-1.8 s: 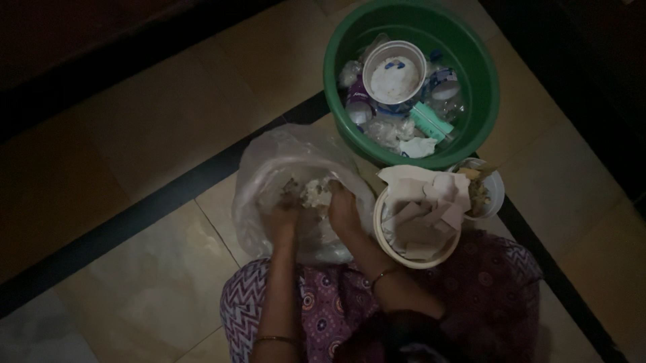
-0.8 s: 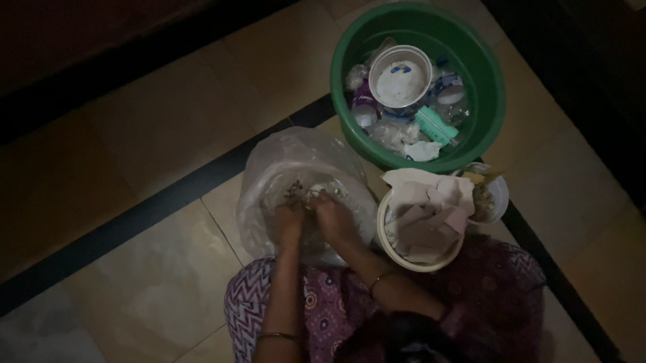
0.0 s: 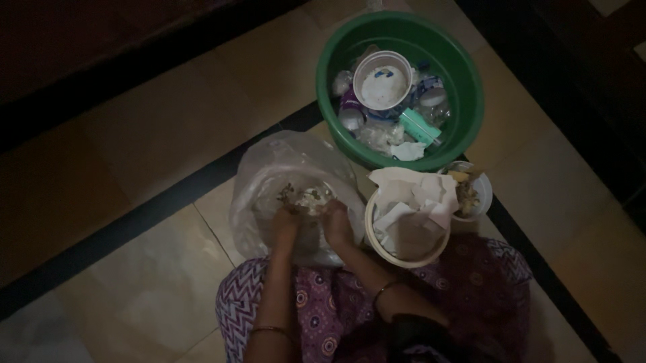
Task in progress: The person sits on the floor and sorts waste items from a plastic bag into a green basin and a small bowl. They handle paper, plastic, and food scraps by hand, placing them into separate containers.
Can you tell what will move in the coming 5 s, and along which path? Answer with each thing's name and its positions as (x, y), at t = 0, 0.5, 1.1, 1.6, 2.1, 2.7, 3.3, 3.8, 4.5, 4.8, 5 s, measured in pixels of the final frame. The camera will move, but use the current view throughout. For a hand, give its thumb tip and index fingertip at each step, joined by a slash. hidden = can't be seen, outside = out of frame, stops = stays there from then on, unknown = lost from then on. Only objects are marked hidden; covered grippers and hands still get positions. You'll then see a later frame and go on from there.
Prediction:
left hand: (299, 212)/(297, 209) (312, 218)/(301, 215) (304, 211)/(296, 212) (298, 212)/(292, 209) (288, 209)/(286, 210) (299, 221)/(292, 224) (298, 214)/(295, 217) (305, 229)/(308, 210) (311, 232)/(307, 226) (319, 246)/(305, 236) (316, 237)/(308, 236)
right hand: (322, 212)/(326, 210) (325, 201)/(326, 197) (320, 206)/(318, 206) (484, 180)/(486, 177) (527, 178)/(512, 173) (318, 219)/(317, 215) (364, 228)/(365, 219) (475, 190)/(481, 179) (318, 223)/(317, 219) (319, 219)/(314, 206) (316, 222)/(312, 216)

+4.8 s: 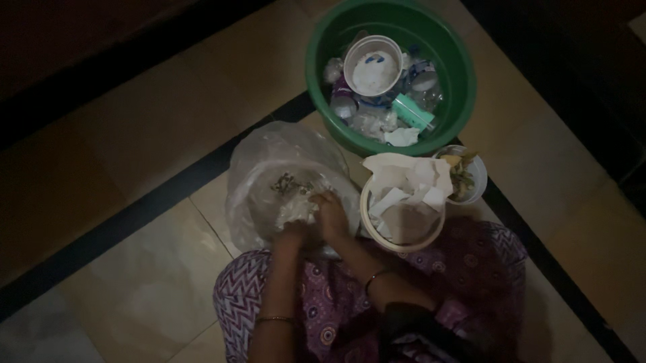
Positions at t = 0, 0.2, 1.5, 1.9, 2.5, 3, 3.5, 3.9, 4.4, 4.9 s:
clump of dark food scraps: (284, 184) (284, 184) (284, 184) (284, 184) (284, 184) (284, 184) (284, 184) (284, 184) (291, 182) (299, 192)
left hand: (319, 239)/(305, 230) (315, 231)/(308, 230) (355, 199)/(357, 186) (480, 170)/(486, 159) (315, 195)/(327, 191) (268, 207)/(268, 188) (309, 215)/(303, 204) (310, 224)/(305, 209) (311, 223)/(304, 206) (305, 217)/(299, 202)
right hand: (318, 213)/(312, 200) (315, 216)/(310, 210) (376, 202)/(375, 192) (488, 175)/(487, 162) (468, 176)/(463, 162) (377, 208)/(370, 198) (321, 190)/(321, 179) (316, 181)/(326, 176) (292, 188)/(283, 180) (303, 197)/(300, 192)

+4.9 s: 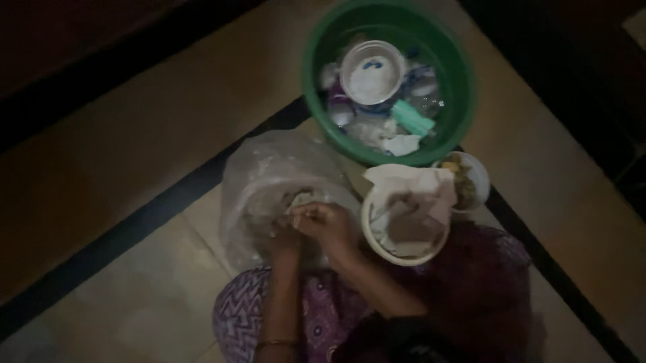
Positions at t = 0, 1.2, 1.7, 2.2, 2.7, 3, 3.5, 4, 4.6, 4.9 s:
translucent plastic bag: (290, 200) (288, 208) (284, 171) (272, 181) (286, 186) (286, 191) (274, 196) (274, 197) (279, 193) (274, 197)
left hand: (302, 231)/(295, 216) (273, 205)/(269, 187) (290, 138)/(295, 96) (288, 219)/(289, 203) (307, 225)/(305, 228) (307, 227)/(304, 227) (299, 227)/(298, 229) (282, 214)/(288, 201) (272, 206)/(277, 195) (270, 203)/(267, 190)
right hand: (301, 217)/(298, 212) (315, 225)/(304, 206) (301, 224)/(284, 195) (299, 174)/(290, 152) (287, 143)/(282, 126) (283, 149)/(283, 136) (442, 186)/(444, 182) (449, 187)/(446, 181) (400, 227)/(401, 218) (299, 240)/(296, 225)

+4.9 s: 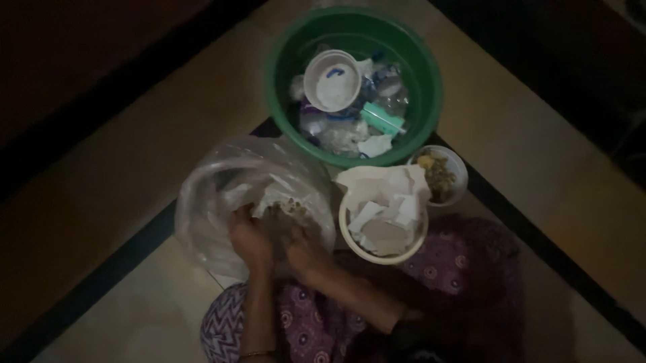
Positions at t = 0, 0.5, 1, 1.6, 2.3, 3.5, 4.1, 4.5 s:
translucent plastic bag: (256, 209) (260, 211) (260, 210) (255, 212) (305, 196) (244, 212) (262, 206) (250, 206)
left hand: (254, 215)/(250, 203) (267, 217)/(261, 220) (274, 232)/(273, 232) (270, 226)/(269, 226) (427, 190)/(438, 179) (270, 235)/(265, 222) (286, 241)/(279, 239) (269, 230)/(257, 225)
right hand: (289, 248)/(284, 233) (293, 211)/(291, 208) (274, 222)/(267, 216) (273, 225)/(273, 214) (451, 179)/(444, 165) (278, 219)/(277, 205) (292, 191)/(290, 183) (280, 196)/(280, 187)

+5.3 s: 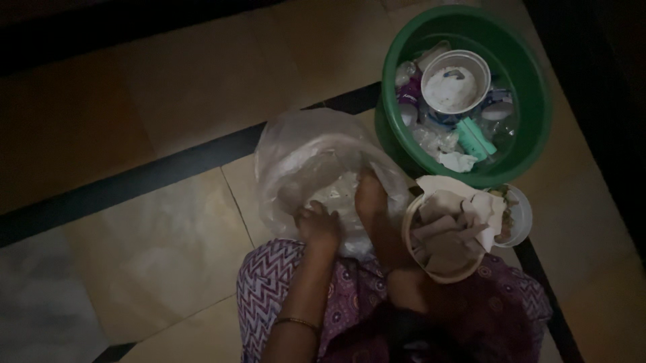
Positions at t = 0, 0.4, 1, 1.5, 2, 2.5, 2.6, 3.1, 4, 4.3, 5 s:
translucent plastic bag: (329, 182) (325, 180) (322, 190) (330, 185) (327, 172) (319, 174) (317, 179) (313, 178) (288, 180) (308, 180) (300, 193)
small white tub of food scraps: (504, 215) (504, 215) (504, 215) (500, 228) (518, 238) (513, 231) stops
left hand: (336, 224)/(332, 213) (335, 219)/(327, 208) (328, 210)/(334, 202) (328, 202)/(335, 196) (325, 198)/(327, 189) (291, 198)/(287, 178) (291, 196)/(288, 182) (285, 215)/(249, 204) (305, 227)/(271, 186) (360, 256)/(363, 231) (315, 220)/(297, 213)
right hand: (367, 182)/(363, 166) (345, 186)/(340, 186) (537, 234)/(529, 224) (465, 257)/(469, 249) (469, 253)/(481, 242) (324, 234)/(321, 213) (325, 232)/(324, 213) (323, 225)/(316, 194) (318, 203)/(319, 199) (324, 208)/(321, 203) (324, 203)/(320, 195)

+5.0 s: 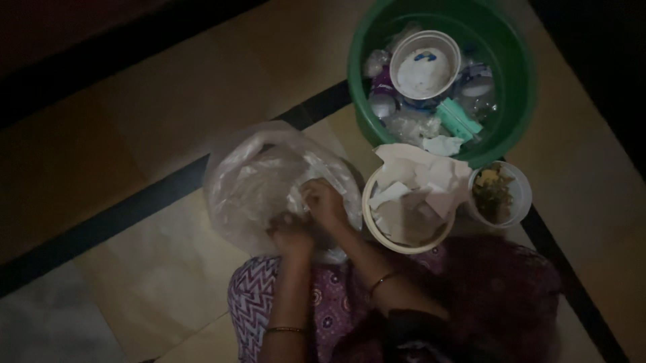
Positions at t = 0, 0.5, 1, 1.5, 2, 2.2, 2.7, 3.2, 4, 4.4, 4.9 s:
translucent plastic bag: (283, 192) (281, 190) (278, 187) (278, 188) (271, 194) (279, 190) (261, 174) stops
cream bowl of paper scraps: (409, 207) (409, 207) (409, 207) (409, 207) (409, 207) (409, 207) (400, 201) (376, 206) (382, 211) (377, 207) (368, 205)
large torn pale paper piece: (419, 162) (419, 162) (419, 162) (419, 162) (419, 162) (419, 162) (419, 162) (404, 169) (398, 185) (461, 185) (504, 174)
left hand: (306, 217)/(289, 214) (308, 223)/(293, 218) (308, 224)/(294, 216) (304, 226)/(293, 220) (293, 205)/(294, 196) (315, 202)/(314, 192) (359, 209)/(347, 195) (338, 196)/(327, 183) (401, 213)/(391, 171) (390, 210)/(381, 173) (401, 207)/(386, 169)
right hand: (310, 199)/(304, 191) (306, 197)/(297, 182) (304, 191)/(304, 192) (300, 197)/(301, 195) (498, 194)/(498, 186) (495, 199)/(497, 178) (460, 210)/(466, 184) (449, 193)/(452, 178) (417, 208)/(420, 174) (493, 205)/(494, 175) (546, 211)/(562, 188)

